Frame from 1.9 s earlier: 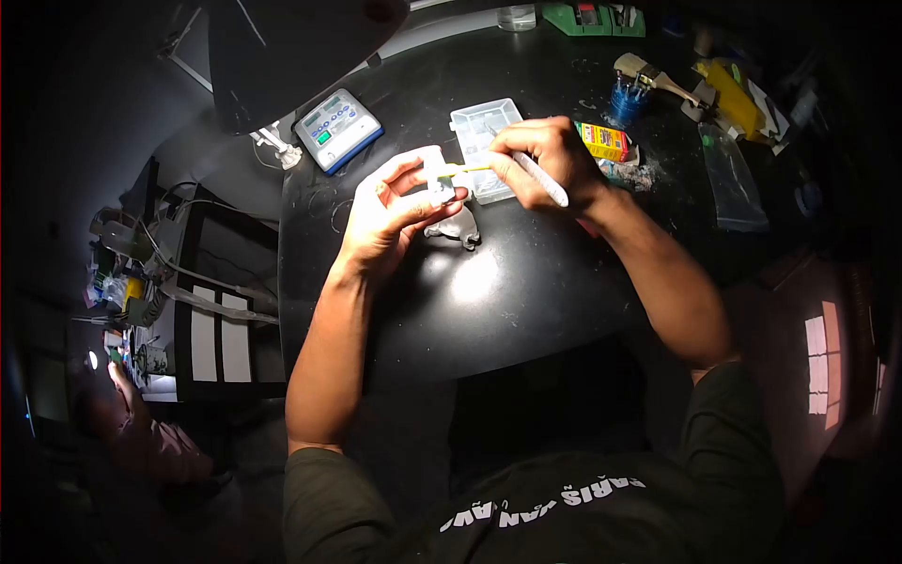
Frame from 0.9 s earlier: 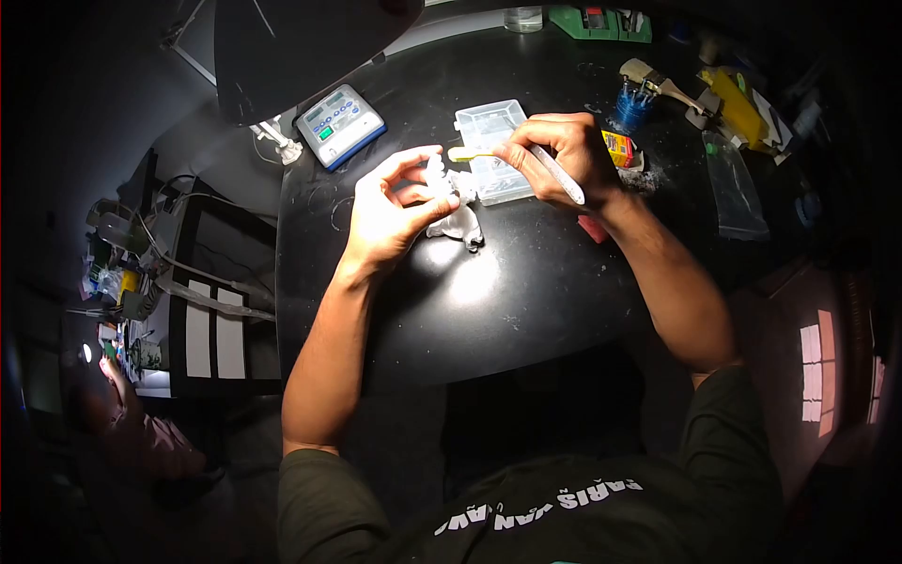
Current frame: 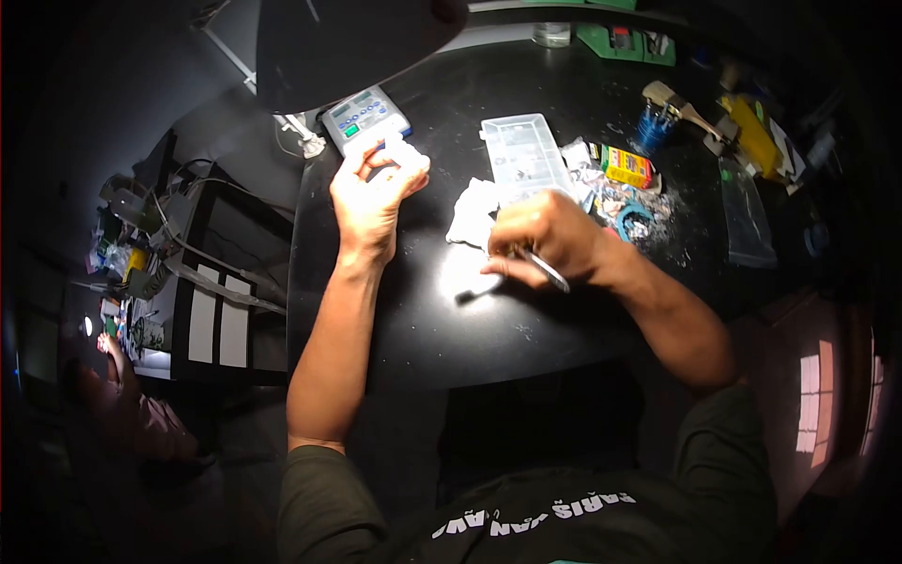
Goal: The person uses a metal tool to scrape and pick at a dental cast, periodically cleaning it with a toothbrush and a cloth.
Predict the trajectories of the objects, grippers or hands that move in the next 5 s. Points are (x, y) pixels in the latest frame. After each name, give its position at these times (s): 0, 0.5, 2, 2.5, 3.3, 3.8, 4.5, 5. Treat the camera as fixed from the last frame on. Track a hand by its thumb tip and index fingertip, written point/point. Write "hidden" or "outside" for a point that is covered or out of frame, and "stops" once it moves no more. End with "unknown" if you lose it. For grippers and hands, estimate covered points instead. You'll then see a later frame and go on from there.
white dental cast: (404, 154) (418, 156) (480, 182) (482, 186) (487, 190) stops
metal scalpel: (537, 262) (534, 247) (557, 223) (559, 223) (564, 224) (563, 224) (560, 228) (561, 235)
left hand: (420, 165)/(392, 136) (433, 174)/(416, 138) (493, 217)/(475, 158) (496, 218)/(477, 161) (503, 220)/(479, 167) (499, 224)/(479, 164) stops
right hand: (491, 271)/(506, 254) (478, 240)/(491, 238) (508, 203)/(522, 202) (506, 204)/(523, 203) (514, 204)/(532, 206) (512, 203)/(529, 207) (504, 214)/(517, 204) (512, 208)/(530, 210)

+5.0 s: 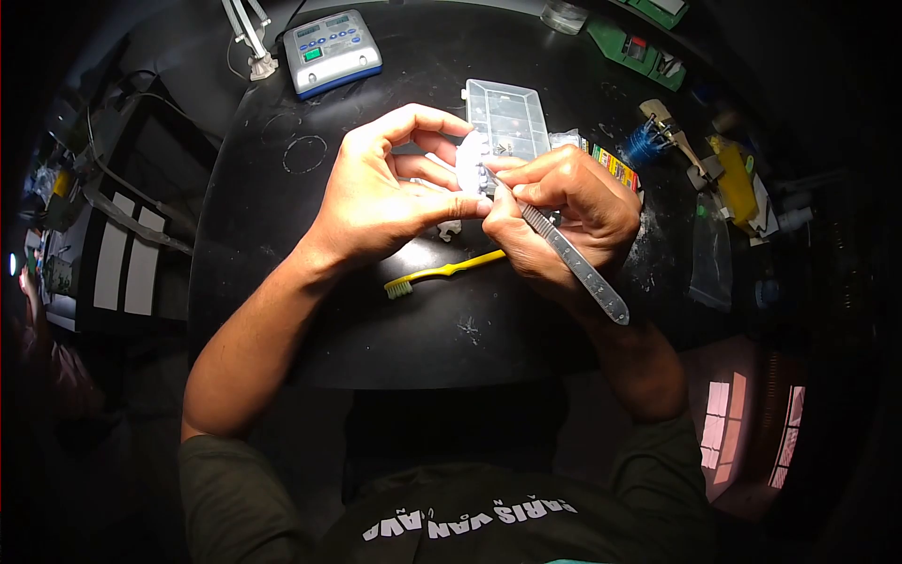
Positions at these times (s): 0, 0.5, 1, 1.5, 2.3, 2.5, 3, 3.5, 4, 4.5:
right hand: (503, 192)/(529, 202) (496, 191)/(531, 197) (496, 194)/(526, 196) (491, 202)/(519, 197) stops

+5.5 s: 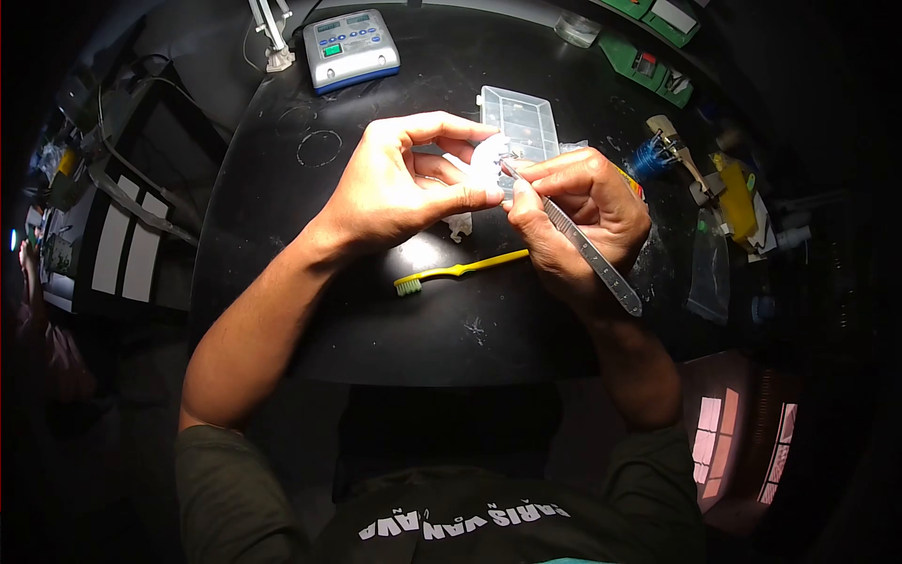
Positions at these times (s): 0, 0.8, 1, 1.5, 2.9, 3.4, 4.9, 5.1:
metal scalpel: (572, 233) (566, 240) (566, 241) (565, 244) (560, 247) (565, 245) (582, 247) (576, 247)
left hand: (493, 200)/(494, 140) (484, 197)/(492, 143) (486, 195)/(493, 142) (484, 196)/(492, 140) (478, 200)/(489, 147) (489, 203)/(496, 143) (487, 186)/(508, 159) (487, 183)/(509, 155)
right hand: (516, 192)/(534, 191) (508, 198)/(532, 193) (517, 199)/(535, 199) (513, 200)/(534, 204) (503, 208)/(529, 207) (505, 210)/(534, 204) (528, 197)/(549, 204) (522, 200)/(540, 204)

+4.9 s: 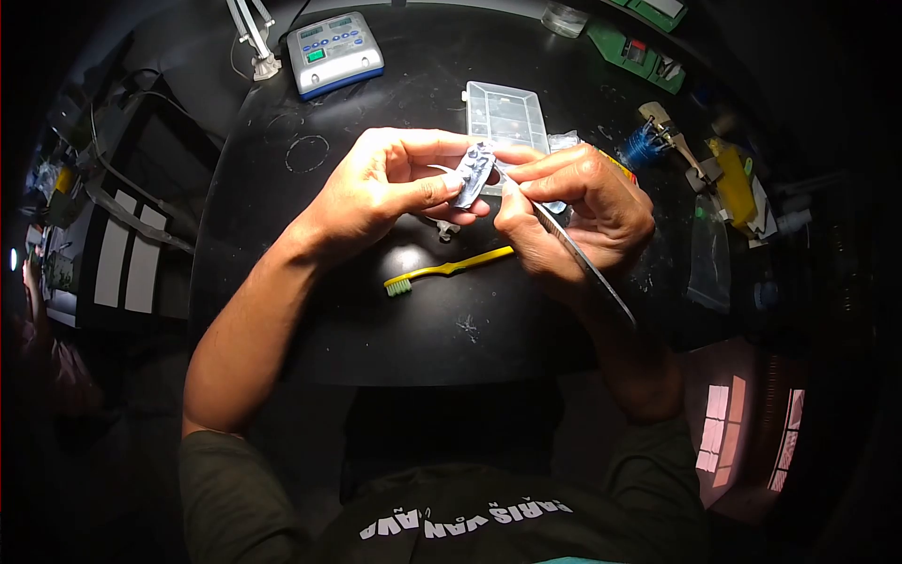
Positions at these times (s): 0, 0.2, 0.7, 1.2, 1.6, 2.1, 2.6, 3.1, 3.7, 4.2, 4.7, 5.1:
white dental cast: (474, 173) (473, 174) (466, 169) (463, 166) (462, 167) (464, 166) (472, 181) (474, 181) (473, 179) (424, 120) (404, 105) (398, 111)
yellow toothbrush: (455, 265) (455, 265) (455, 265) (455, 265) (455, 265) (455, 265) (455, 265) (455, 265) (455, 265) (455, 265) (455, 273) (445, 245)
metal scalpel: (567, 240) (560, 240) (550, 233) (550, 233) (548, 233) (547, 234) (561, 240) (559, 236) (558, 239) (576, 230) (472, 260) (464, 248)
left hand: (467, 182)/(490, 153) (466, 179)/(490, 150) (466, 193)/(481, 152) (466, 197)/(473, 146) (466, 196)/(473, 147) (465, 191)/(477, 150) (462, 175)/(487, 166) (461, 186)/(487, 166) (465, 180)/(490, 158) (437, 139)/(429, 103) (421, 130)/(407, 83) (425, 132)/(399, 84)
right hand: (509, 191)/(530, 197) (503, 195)/(521, 198) (498, 198)/(514, 201) (488, 199)/(507, 194) (486, 199)/(505, 195) (492, 199)/(512, 200) (499, 198)/(522, 206) (495, 197)/(521, 202) (499, 198)/(522, 205) (520, 168)/(513, 166) (465, 278)/(461, 256) (452, 255)/(453, 240)

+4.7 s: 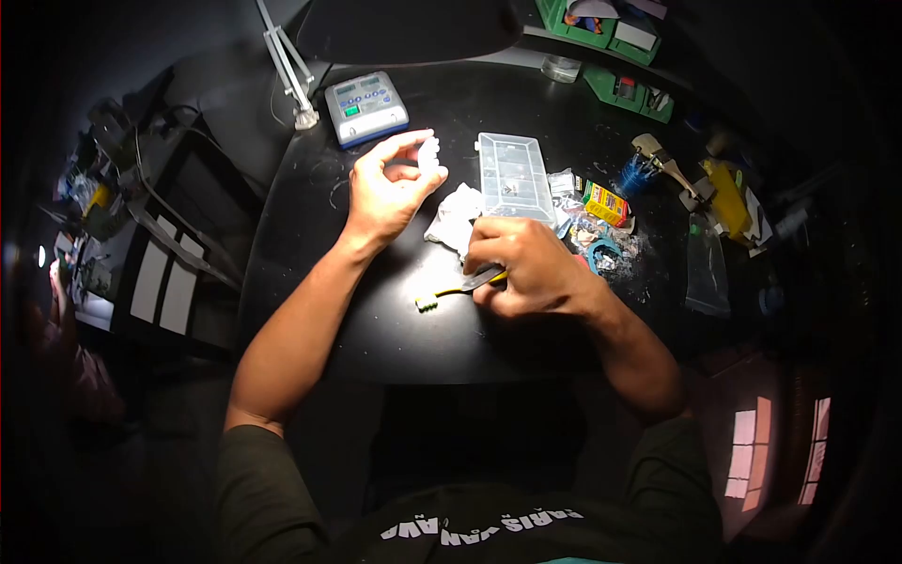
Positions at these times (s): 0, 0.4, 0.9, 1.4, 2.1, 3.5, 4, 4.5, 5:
white dental cast: (428, 155) (424, 159) (432, 169) (446, 192) (442, 175) (434, 172) (452, 190) (463, 203) (461, 204)
yellow toothbrush: (472, 285) (462, 262) (500, 175) (483, 197) (492, 194) (456, 294) stops
metal scalpel: (486, 276) (479, 267) (519, 194) (507, 217) (522, 219) (519, 215) (529, 222) (534, 232) (530, 238)
left hand: (442, 174)/(430, 137) (446, 176)/(423, 138) (443, 186)/(437, 147) (453, 213)/(449, 167) (446, 192)/(445, 151) (451, 195)/(435, 150) (462, 210)/(455, 165) (474, 223)/(465, 184) (476, 224)/(465, 184)
right hand: (481, 291)/(477, 273) (470, 273)/(470, 260) (495, 184)/(513, 180) (483, 204)/(503, 201) (495, 206)/(514, 204) (483, 200)/(485, 189) (479, 211)/(485, 191) (485, 218)/(497, 213) (484, 221)/(497, 218)

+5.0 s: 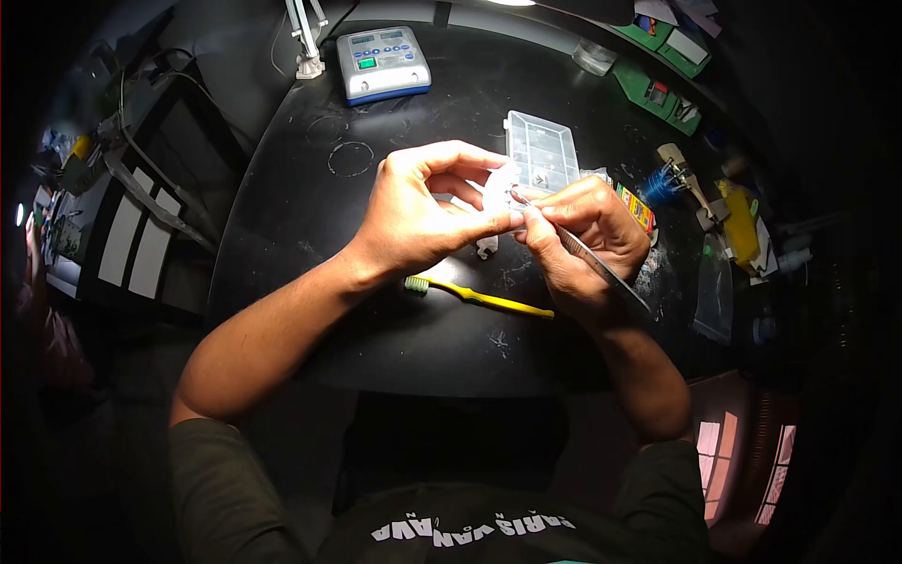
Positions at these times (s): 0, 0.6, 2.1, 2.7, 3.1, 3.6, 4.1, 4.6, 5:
metal scalpel: (581, 248) (577, 249) (582, 254) (579, 259) (576, 260) (573, 259) (563, 259) stops
left hand: (518, 220)/(507, 169) (510, 222)/(511, 173) (509, 229)/(512, 170) (510, 215)/(516, 173) (508, 218)/(515, 176) (512, 224)/(512, 173) (504, 221)/(507, 171) (499, 208)/(509, 161) (510, 211)/(510, 167)

